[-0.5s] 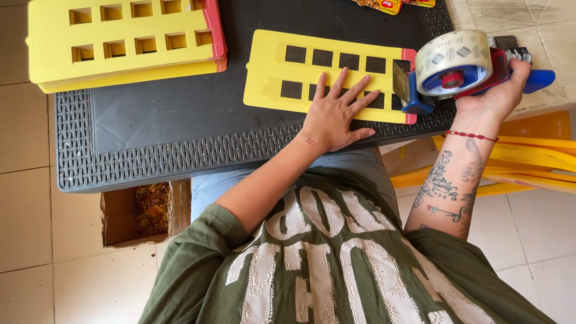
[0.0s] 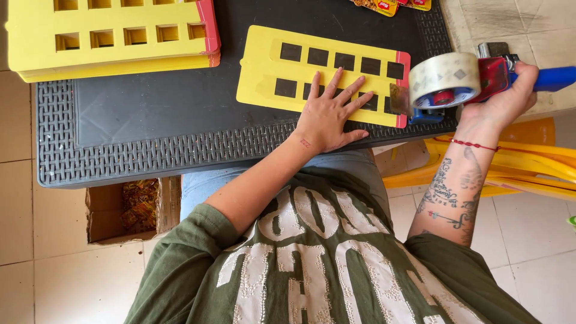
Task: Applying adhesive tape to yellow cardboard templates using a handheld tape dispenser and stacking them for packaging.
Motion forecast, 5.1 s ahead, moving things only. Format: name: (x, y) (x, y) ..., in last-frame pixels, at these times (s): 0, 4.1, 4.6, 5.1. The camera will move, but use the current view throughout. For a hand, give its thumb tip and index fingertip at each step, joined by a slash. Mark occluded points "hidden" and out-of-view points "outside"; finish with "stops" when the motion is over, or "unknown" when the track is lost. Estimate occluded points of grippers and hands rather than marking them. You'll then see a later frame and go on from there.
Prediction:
red and blue tape dispenser: (464, 83) (498, 90) (463, 69) (490, 61)
yellow cardboard template: (112, 22) (300, 91) (303, 86) (303, 86)
left hand: (370, 135)/(374, 91) (320, 137)/(320, 120) (357, 80)/(356, 87) (247, 65)/(254, 76)
right hand: (520, 63)/(523, 71) (550, 64)/(541, 50) (456, 63)/(464, 38) (536, 56)/(516, 29)

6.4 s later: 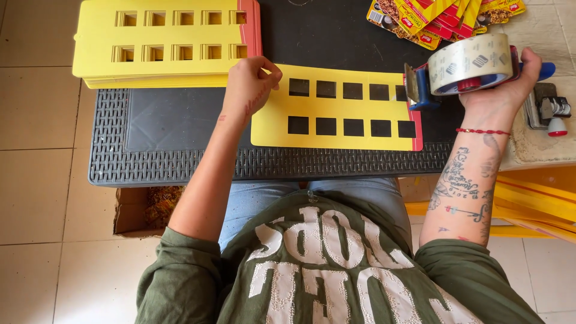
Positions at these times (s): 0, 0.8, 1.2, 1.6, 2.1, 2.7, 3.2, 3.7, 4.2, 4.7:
red and blue tape dispenser: (474, 72) (468, 66) (497, 57) (528, 52) (525, 62) (502, 75) (500, 77) (494, 74) (486, 78) (478, 81)
yellow cardboard template: (337, 107) (342, 106) (343, 106) (353, 111) stops
left hand: (275, 74)/(278, 79) (287, 81)/(277, 83) (286, 80)/(276, 85) (312, 108)/(289, 89) (296, 70)/(292, 80) (299, 83)/(298, 84) (297, 75)/(293, 83) (297, 79)/(291, 81) (296, 77)/(289, 81) (294, 81)/(286, 79)
right hand: (525, 48)/(508, 50) (520, 41)/(502, 47) (547, 45)/(508, 19) outside/(543, 11) outside/(542, 22) (555, 56)/(531, 50) (554, 54)/(533, 54) (550, 54)/(534, 59) (546, 61)/(524, 64) (538, 62)/(517, 69)

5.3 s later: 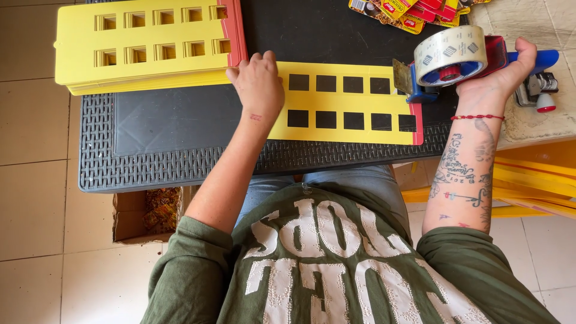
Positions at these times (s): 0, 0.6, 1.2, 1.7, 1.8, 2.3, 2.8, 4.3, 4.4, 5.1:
red and blue tape dispenser: (464, 63) (454, 59) (460, 56) (450, 60) (449, 60) (511, 93) (458, 158) (473, 195) (473, 195) (462, 204)
left hand: (272, 78)/(271, 71) (382, 126)/(379, 81) (381, 125)/(377, 80) (381, 125)/(377, 80) (381, 125)/(377, 80) (380, 126)/(378, 79) (381, 143)/(391, 134) (384, 157)/(400, 151) (385, 161)/(398, 144) (383, 186)/(386, 168)
right hand: (520, 38)/(500, 45) (515, 37)/(514, 46) (523, 33)/(528, 41) (509, 23)/(524, 26) (504, 21)/(520, 20) (570, 63)/outside (511, 113)/(494, 116) (530, 128)/(512, 116) (531, 130)/(513, 118) (548, 175)/(531, 152)

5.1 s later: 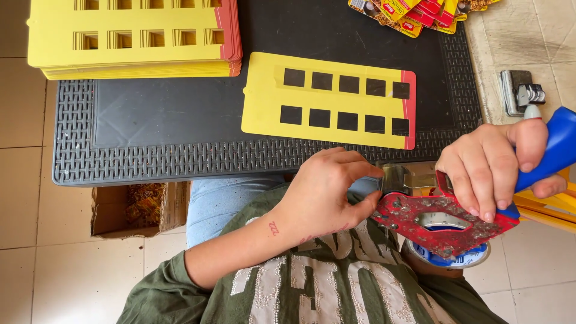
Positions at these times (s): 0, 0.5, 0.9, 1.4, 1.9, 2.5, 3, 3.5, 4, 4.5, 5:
red and blue tape dispenser: (455, 216) (445, 218) (445, 221) (444, 221) (435, 207) (447, 221) (441, 220) (443, 226) (444, 227) (451, 224) (459, 184)
left hand: (377, 194)/(380, 175) (358, 179)/(352, 182) (372, 170)/(372, 163) (368, 173)/(370, 176) (353, 150)/(351, 149) (365, 187)/(367, 165) (355, 169)/(335, 151) (354, 151)/(367, 118) (355, 167)/(382, 178) (362, 164)/(365, 169) (353, 147)/(351, 147)
right hand: (541, 192)/(526, 169) (524, 200)/(510, 177) (527, 205)/(512, 180) (522, 202)/(506, 180) (520, 169)/(501, 153) (526, 179)/(508, 159) (521, 181)/(506, 160) (520, 192)/(506, 172) (520, 192)/(505, 173) (540, 181)/(521, 163) (496, 127)/(476, 126)

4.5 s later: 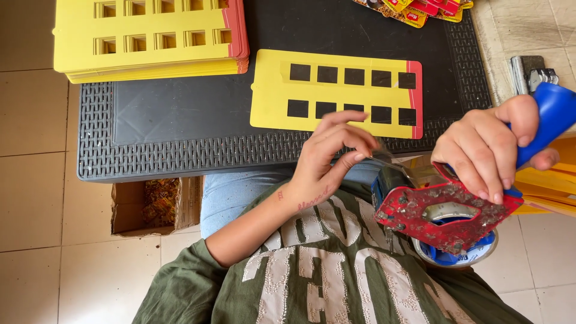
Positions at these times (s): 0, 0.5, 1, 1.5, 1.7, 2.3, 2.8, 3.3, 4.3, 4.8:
red and blue tape dispenser: (453, 209) (463, 172) (495, 139) (473, 108) (458, 106) (448, 106) (442, 105) (441, 105) (474, 96) (469, 107)
left hand: (362, 152)/(366, 158) (355, 139)/(353, 138) (315, 114)/(311, 117) (282, 102)/(281, 106) (280, 105)/(279, 106) (292, 113)/(278, 101) (293, 111)/(275, 98) (311, 116)/(317, 105) (347, 172)/(344, 109) (348, 172)/(346, 108)
right hand: (541, 161)/(521, 144) (498, 113)/(479, 113) (543, 119)/(532, 113) (530, 106)/(506, 86) (514, 101)/(495, 93) (499, 97)/(487, 92) (493, 97)/(483, 91) (495, 97)/(486, 95) (535, 73)/(535, 84) (539, 77)/(554, 81)

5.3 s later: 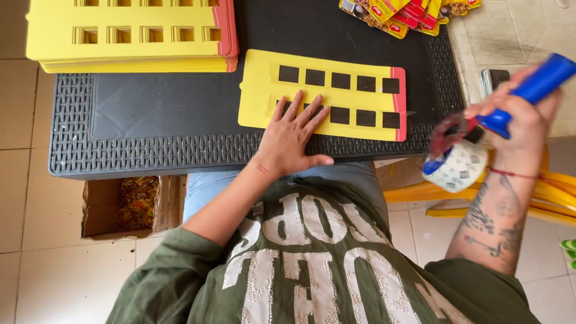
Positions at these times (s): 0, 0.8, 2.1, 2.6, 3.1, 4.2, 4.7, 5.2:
red and blue tape dispenser: (472, 135) (470, 95) (449, 63) (449, 63) (449, 63) hidden hidden (438, 77)
yellow cardboard template: (322, 95) (325, 101) (325, 93) (298, 102) outside hidden hidden hidden
yellow cardboard template: (131, 22) (131, 22) (131, 22) (131, 22) (134, 24) (185, 6) (287, 100) (281, 97)
left hand: (333, 161)/(327, 103) (287, 103)/(261, 52) (217, 130)/(211, 130) (206, 124)/(197, 124) (206, 71)/(198, 34) (211, 87)/(263, 41) (337, 140)/(344, 116) (338, 86)/(339, 92)
right hand: (502, 95)/(517, 80) (455, 61)/(466, 50) (427, 85)/(461, 52) (387, 110)/(384, 93) outside unknown

